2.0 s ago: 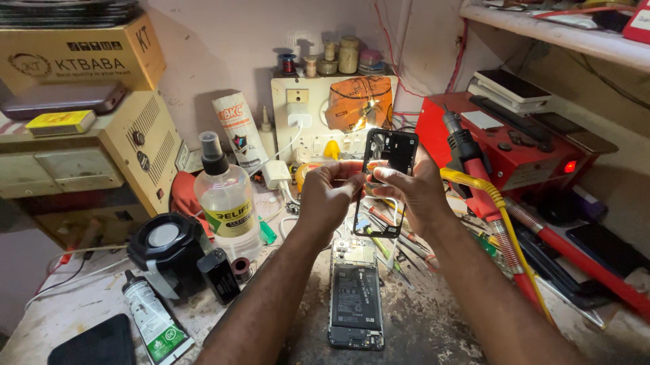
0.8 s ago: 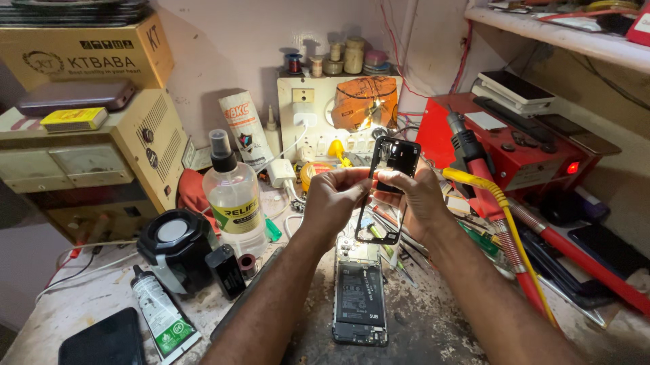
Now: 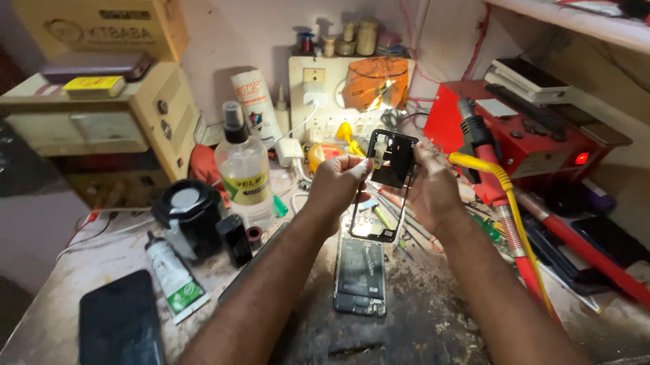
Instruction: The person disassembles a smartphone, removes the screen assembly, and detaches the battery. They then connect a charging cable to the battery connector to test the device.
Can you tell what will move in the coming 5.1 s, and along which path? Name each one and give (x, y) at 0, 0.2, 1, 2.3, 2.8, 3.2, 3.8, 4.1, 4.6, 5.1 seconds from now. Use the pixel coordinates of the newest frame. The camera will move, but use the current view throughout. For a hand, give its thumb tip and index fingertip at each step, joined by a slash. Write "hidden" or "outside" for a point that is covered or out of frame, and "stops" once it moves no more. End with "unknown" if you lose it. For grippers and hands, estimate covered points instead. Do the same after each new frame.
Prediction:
black plastic phone midframe: (384, 186) (350, 220) (273, 264) (265, 283) stops
opened smartphone with exposed battery: (361, 266) (361, 266) (361, 266) (365, 274) (377, 283) (369, 285) (361, 275) (352, 282) (354, 284) (354, 289)
left hand: (371, 161)/(374, 167) (344, 196)/(343, 202) (279, 311)/(287, 292) (363, 280)/(348, 255) (359, 298)/(360, 266) (349, 281)/(356, 272) (336, 272)/(341, 259) (334, 275)/(338, 260) (337, 281)/(344, 269) (334, 269)/(344, 269)
right hand: (425, 148)/(409, 146) (390, 176)/(376, 176) (322, 219)/(312, 229) (373, 308)/(382, 268) (390, 257)/(379, 254) (380, 254)/(366, 251) (381, 275)/(370, 250) (368, 279)/(358, 259) (364, 271)/(359, 255) (362, 271)/(351, 254)

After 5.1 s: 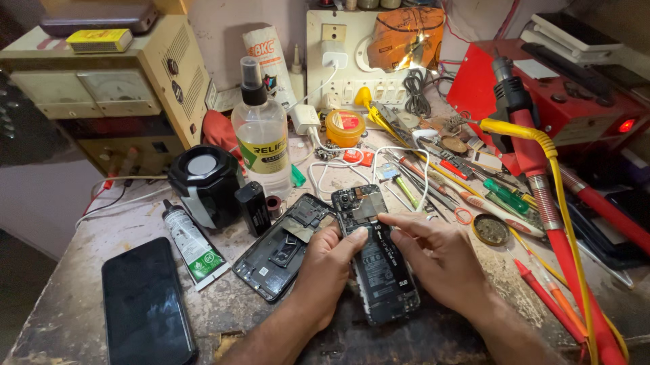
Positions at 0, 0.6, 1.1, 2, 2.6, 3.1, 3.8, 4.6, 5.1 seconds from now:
opened smartphone with exposed battery: (376, 252) (374, 237) (367, 244) (365, 265) (364, 259) (364, 247) (360, 246) (363, 244) (349, 247)
white charger plug: (335, 61) (335, 61) (335, 61) (335, 61) (335, 61) (312, 66) (296, 92) hidden hidden
white USB charger with white cable: (305, 119) (305, 119) (305, 119) (305, 119) (305, 119) (305, 119) (315, 83) (327, 41) (325, 51)
left hand: (364, 232)/(375, 232) (360, 227)/(370, 226) (357, 221)/(367, 230) (350, 236)/(360, 227) (351, 251)/(349, 229) (357, 237)/(359, 218) (352, 234)/(352, 220) (354, 233)/(348, 216) (337, 230)/(332, 215)
right hand: (394, 234)/(381, 217) (400, 253)/(394, 224) (392, 259)/(385, 228) (406, 204)/(400, 199) (351, 70)/(345, 86) (318, 51)/(315, 73) (289, 105)/(315, 85) (312, 46)/(338, 32) (211, 64)/(211, 64)

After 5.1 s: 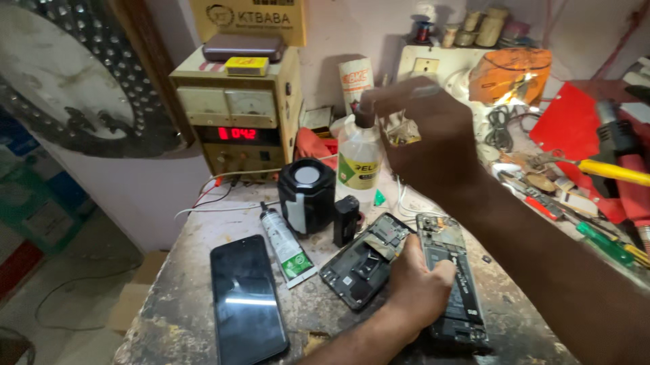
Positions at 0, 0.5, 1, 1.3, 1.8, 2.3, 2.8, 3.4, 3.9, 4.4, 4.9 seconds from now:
opened smartphone with exposed battery: (452, 281) (458, 270) (468, 258) (445, 284) (440, 313) (465, 326) (447, 261) (501, 220) (472, 203) (476, 206) (471, 195)
beige charging cable: (249, 172) (275, 176) (281, 154) (221, 169) (362, 348) (415, 364) (512, 300) (594, 319) outside outside outside
left hand: (442, 262)/(434, 247) (439, 268)/(438, 259) (434, 256)/(439, 254) (432, 246)/(443, 247) (417, 261)/(459, 295) (479, 309)/(473, 317) (479, 280)/(482, 291) (523, 233)/(482, 185) (502, 212)/(470, 187) (497, 209)/(467, 183) (505, 219)/(475, 178)
right hand: (378, 106)/(378, 106) (206, 184)/(209, 186) (180, 159)/(184, 157) (274, 148)/(262, 134) (464, 253)/(455, 242) outside (304, 270)/(275, 214) (634, 234)/(612, 226) (546, 245)/(529, 235) (536, 249)/(523, 234) (525, 255)/(514, 243)

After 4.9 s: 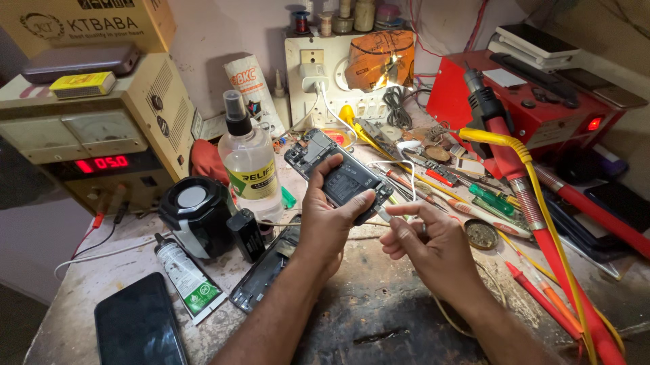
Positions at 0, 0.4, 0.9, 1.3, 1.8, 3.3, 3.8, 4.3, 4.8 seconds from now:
opened smartphone with exposed battery: (339, 177) (339, 170) (348, 173) (349, 172) (351, 173) (353, 201) stops
beige charging cable: (449, 319) (451, 319) (439, 320) (436, 321) (430, 320) (415, 322) stops
left hand: (370, 195)/(342, 160) (374, 199)/(348, 157) (383, 207)/(360, 164) (383, 210)/(361, 165) (384, 215)/(364, 165) (335, 173)/(343, 168) (349, 180)/(343, 172) stops
right hand: (395, 223)/(387, 213) (396, 222)/(386, 219) (392, 226)/(384, 233) (390, 227)/(381, 233) (386, 233)/(380, 241) (381, 248)/(370, 239) (376, 251)/(368, 247) (376, 253)/(368, 248) (375, 254)/(369, 252)

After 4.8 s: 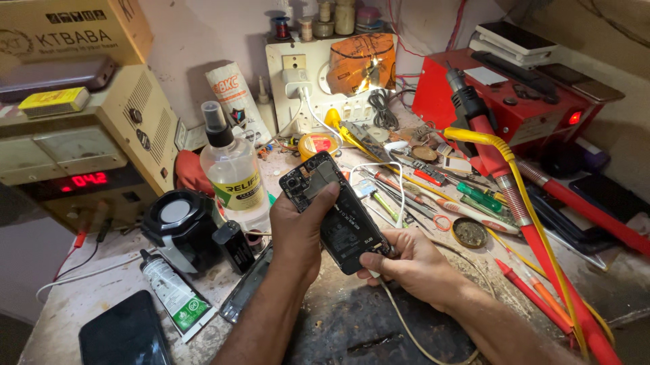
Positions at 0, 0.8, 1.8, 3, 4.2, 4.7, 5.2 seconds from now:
opened smartphone with exposed battery: (336, 213) (342, 210) (339, 211) (337, 221) (344, 225) stops
left hand: (335, 189)/(330, 179) (304, 181)/(330, 175) (291, 186)/(332, 169) (323, 187)/(304, 173) (333, 187)/(311, 168) stops
right hand: (363, 261)/(357, 258) (373, 244)/(363, 244) (375, 247)/(360, 245) (360, 273)/(349, 244) (356, 213)/(355, 215) stops

